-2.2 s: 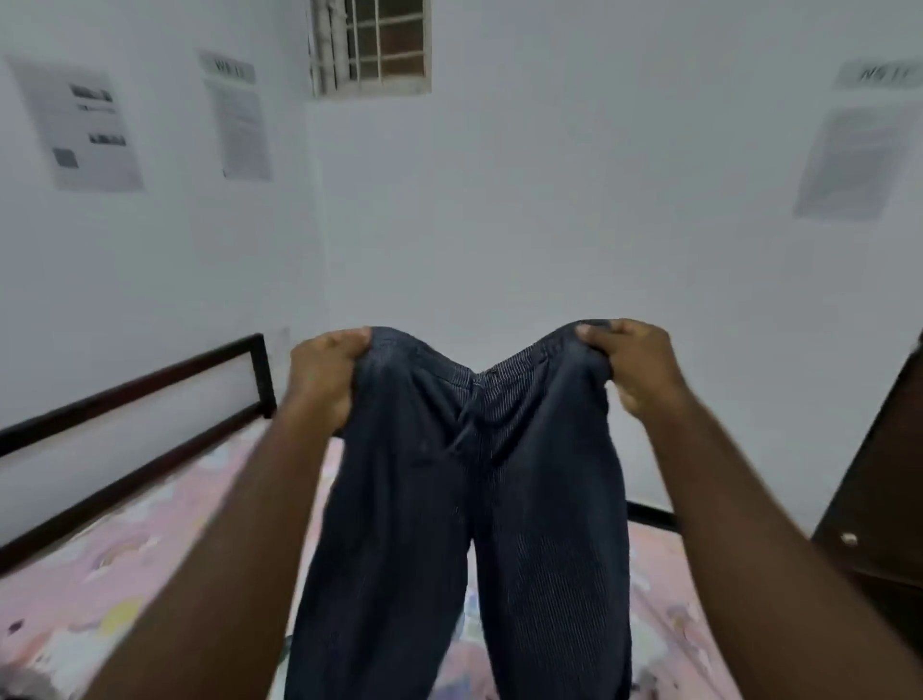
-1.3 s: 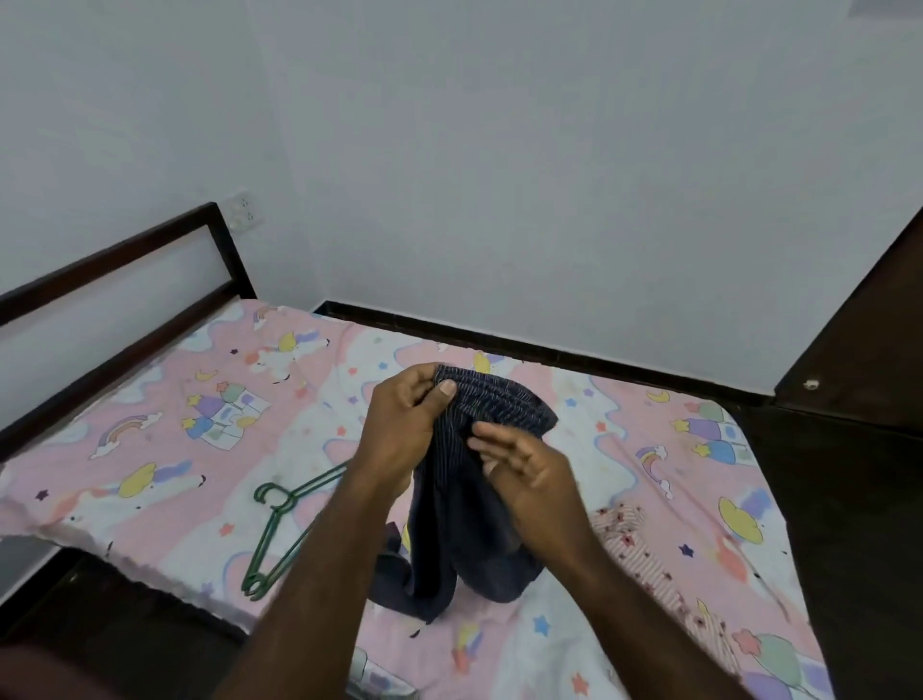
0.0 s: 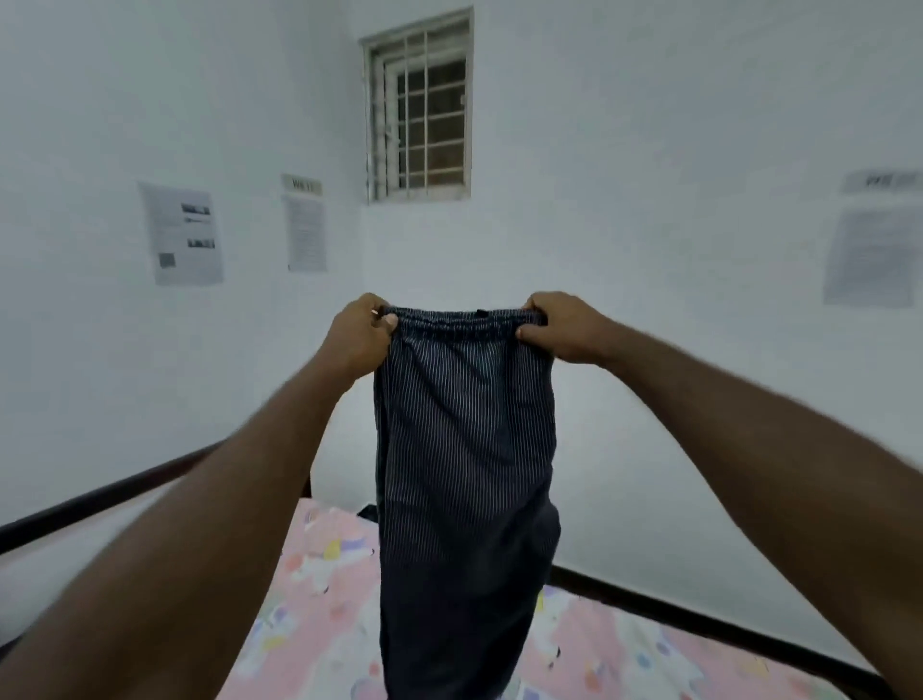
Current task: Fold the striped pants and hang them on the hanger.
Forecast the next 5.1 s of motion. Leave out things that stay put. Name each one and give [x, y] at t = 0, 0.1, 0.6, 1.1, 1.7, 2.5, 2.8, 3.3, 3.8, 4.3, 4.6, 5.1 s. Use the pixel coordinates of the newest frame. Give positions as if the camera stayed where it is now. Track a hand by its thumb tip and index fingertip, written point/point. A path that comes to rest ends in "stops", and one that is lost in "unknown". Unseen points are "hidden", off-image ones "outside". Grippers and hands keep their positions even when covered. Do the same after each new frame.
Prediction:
dark striped pants: [464, 512] [460, 519] [498, 498] [535, 479] [549, 400] outside outside outside outside outside outside outside
left hand: [390, 317]/[391, 320] [387, 311]/[387, 316] [424, 314]/[415, 325] [472, 331]/[469, 332] [490, 257]/[483, 263] outside outside outside outside outside outside outside
right hand: [519, 333]/[524, 329] [511, 327]/[515, 319] [533, 299]/[543, 303] [570, 327]/[577, 326] [583, 272]/[601, 260] outside outside outside outside outside outside outside

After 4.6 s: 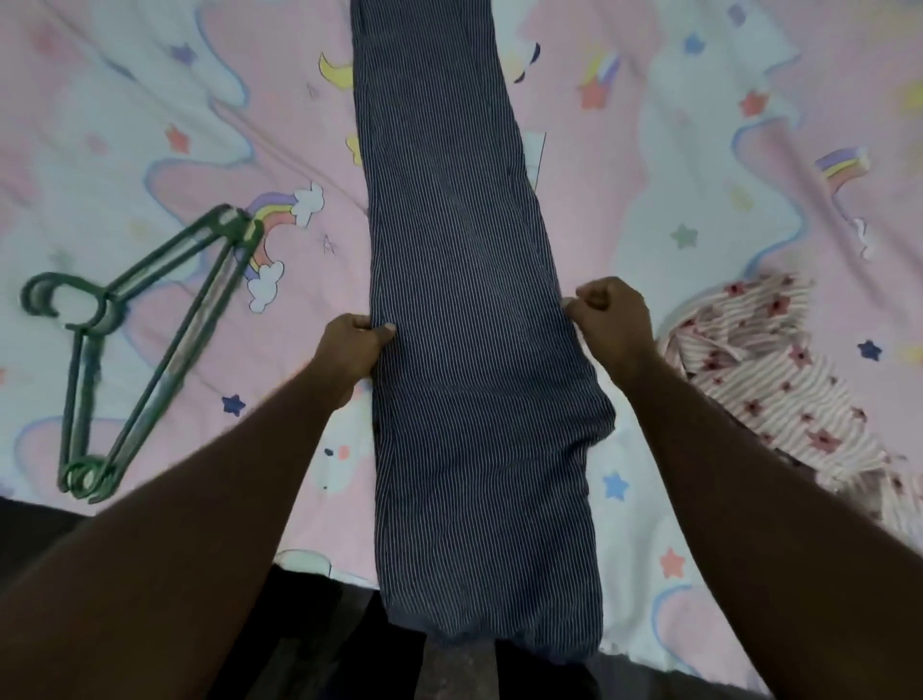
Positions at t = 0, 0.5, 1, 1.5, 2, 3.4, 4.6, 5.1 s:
dark striped pants: [476, 346] [473, 335] [463, 293] [463, 298] [468, 279] [475, 302] [478, 316] [482, 386]
left hand: [390, 323]/[388, 329] [417, 283]/[377, 259] [394, 169]/[389, 179] [385, 44]/[381, 50] outside [389, 30]/[385, 33] [419, 319]/[402, 273] [418, 574]/[394, 552]
right hand: [563, 296]/[573, 293] [520, 262]/[529, 255] [485, 156]/[495, 159] [448, 87]/[471, 103] [493, 24]/outside [462, 166]/[516, 110] [555, 336]/[578, 313] [578, 557]/[597, 551]

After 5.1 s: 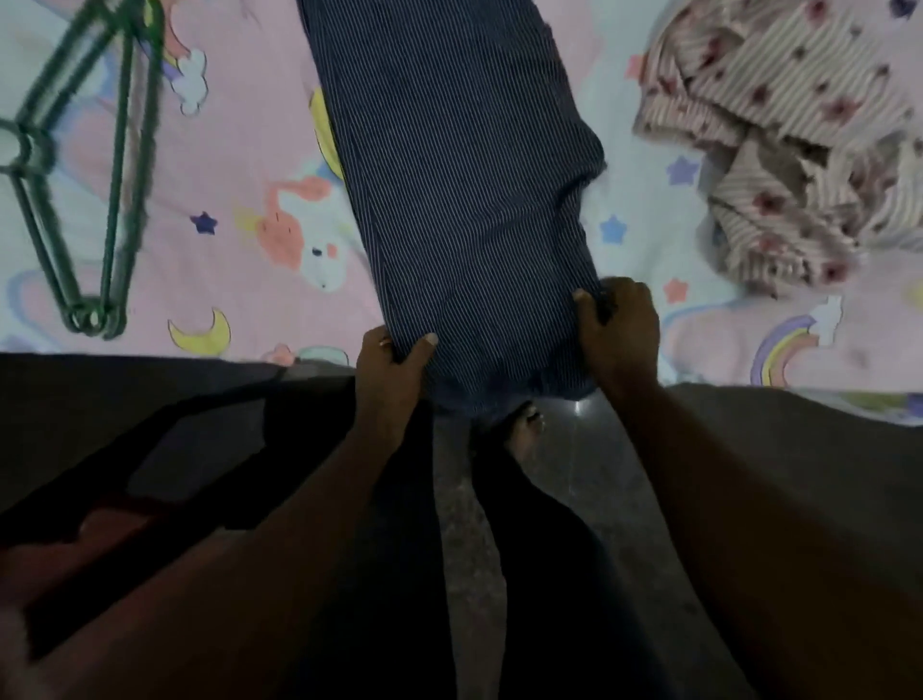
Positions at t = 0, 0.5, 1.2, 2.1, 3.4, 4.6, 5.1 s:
dark striped pants: [454, 130] [473, 186] [453, 102] outside [466, 88] [399, 72] [406, 89]
left hand: [429, 336]/[404, 328] [459, 417]/[453, 404] [410, 313]/[398, 303] outside [465, 269]/[476, 277] [68, 63]/[63, 60] [266, 222]/[251, 225]
right hand: [582, 295]/[600, 291] [590, 351]/[608, 373] [628, 258]/[602, 240] outside [622, 142]/[623, 149] [232, 343]/[262, 321] [591, 106]/[620, 124]

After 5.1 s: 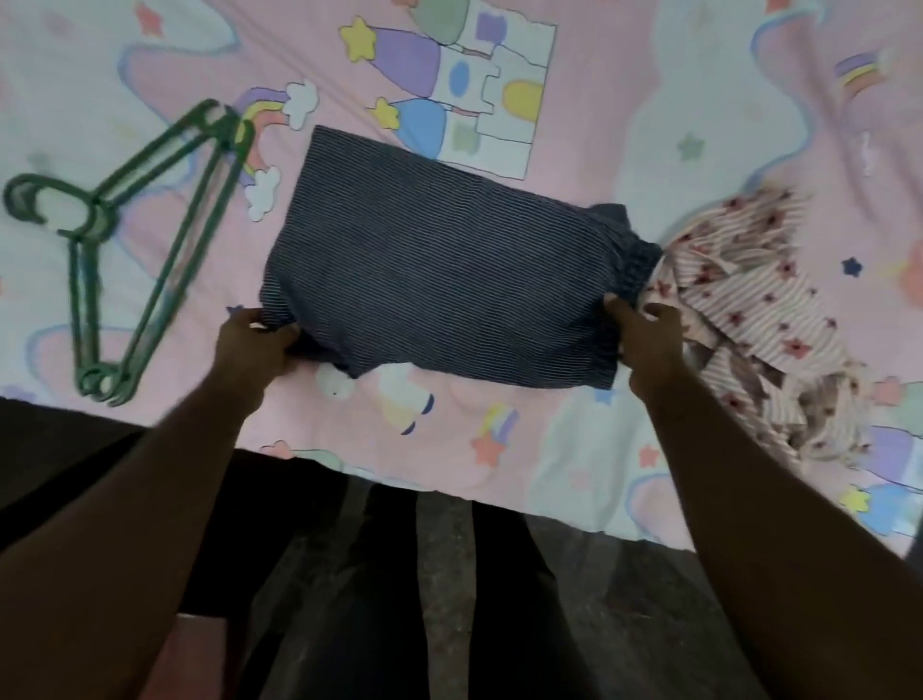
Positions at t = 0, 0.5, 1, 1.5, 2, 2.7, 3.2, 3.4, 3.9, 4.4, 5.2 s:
dark striped pants: [454, 274] [464, 250] [479, 270] [461, 253] [443, 273] [327, 230] hidden hidden outside [471, 242] [465, 246]
left hand: [296, 327]/[279, 323] [513, 283]/[498, 273] [558, 249]/[553, 272] [525, 226]/[515, 225] [465, 211]/[464, 216] [512, 327]/[469, 247] [112, 94]/outside unknown
right hand: [601, 299]/[621, 313] [599, 285]/[625, 282] [590, 280]/[630, 273] [568, 285]/[565, 265] [592, 273]/[588, 243] [499, 264]/[470, 223] [145, 92]/[218, 9] unknown

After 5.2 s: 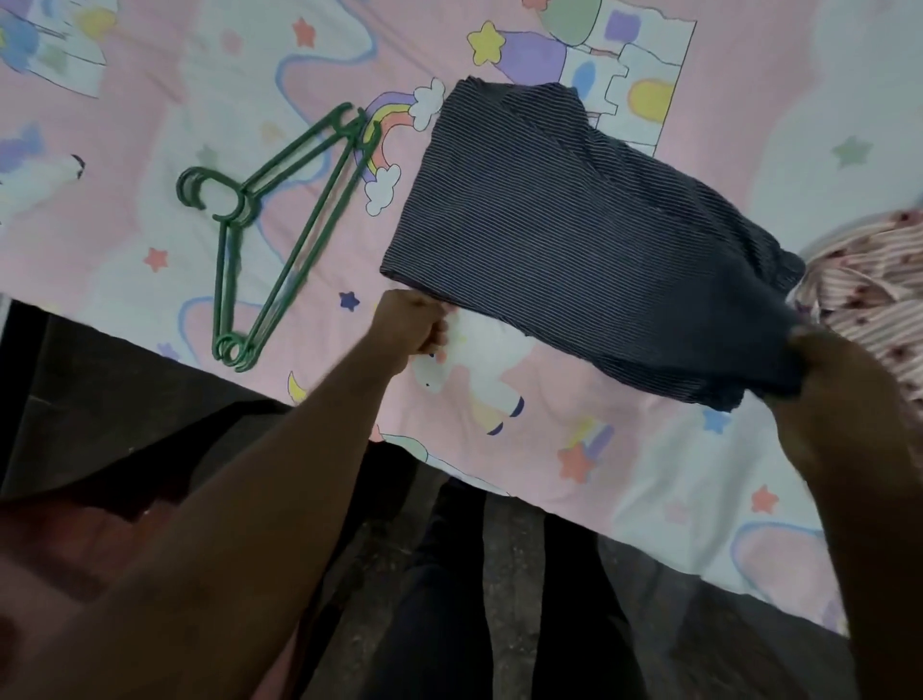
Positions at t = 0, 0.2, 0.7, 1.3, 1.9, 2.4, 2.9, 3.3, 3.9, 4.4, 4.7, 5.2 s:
dark striped pants: [584, 245] [585, 242] [610, 199] [577, 244] [574, 245] [568, 274] [550, 321] [554, 320] [544, 312] [547, 308] [546, 307] [573, 306]
left hand: [447, 314]/[445, 321] [479, 327]/[484, 329] [428, 291]/[408, 253] [389, 287]/[401, 275] [364, 280]/[368, 291] [374, 271]/[369, 288] [406, 293]/[374, 256] [427, 250]/[417, 207] [505, 303]/[490, 251] [501, 342]/[476, 274] [546, 379]/[546, 320] [472, 325]/[465, 269]
right hand: [773, 317]/[766, 336] [693, 180]/[719, 163] outside/[921, 220] [721, 344]/[720, 348] [743, 361]/[745, 376] [742, 370]/[764, 369] [764, 333]/[780, 324] [761, 295]/[771, 307] [578, 357]/[599, 310] [594, 371]/[638, 320] [590, 382]/[617, 314] [462, 344]/[493, 251]

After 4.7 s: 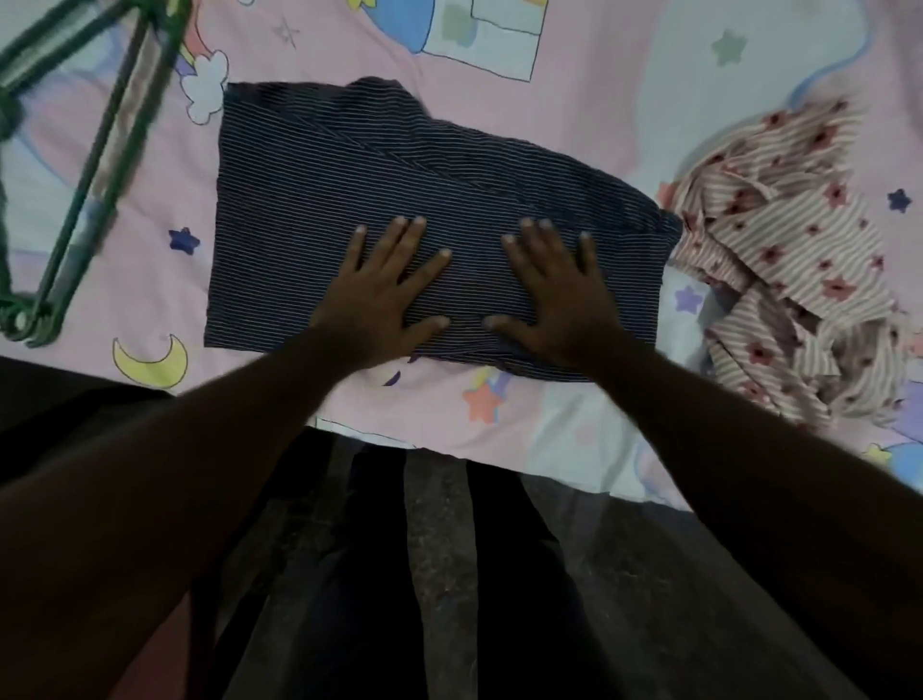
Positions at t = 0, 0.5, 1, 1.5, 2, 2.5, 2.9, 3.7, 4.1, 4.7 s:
dark striped pants: [440, 238] [469, 235] [469, 235] [469, 235] [469, 235] [469, 235] [460, 236] [470, 232] [508, 256] [539, 248]
green plastic hanger: [61, 144] [61, 144] [61, 144] [65, 135] [228, 191] [234, 198] [234, 200] [334, 197] [369, 199] [423, 215]
left hand: [443, 316]/[438, 250] [349, 261]/[335, 193] [86, 199]/[38, 156] [70, 177]/[71, 189] [260, 239]/[267, 250] [179, 266]/[184, 281] [187, 273]/[196, 271] [288, 276]/[294, 276] [335, 273]/[333, 277] [405, 302]/[400, 291]
right hand: [490, 315]/[514, 238] [339, 283]/[365, 167] [347, 276]/[374, 144] [350, 278]/[377, 148] [347, 279]/[377, 146] [186, 213]/[239, 223] [218, 210]/[255, 187] [242, 191]/[241, 158] [475, 194]/[446, 154] [643, 233]/[642, 239]

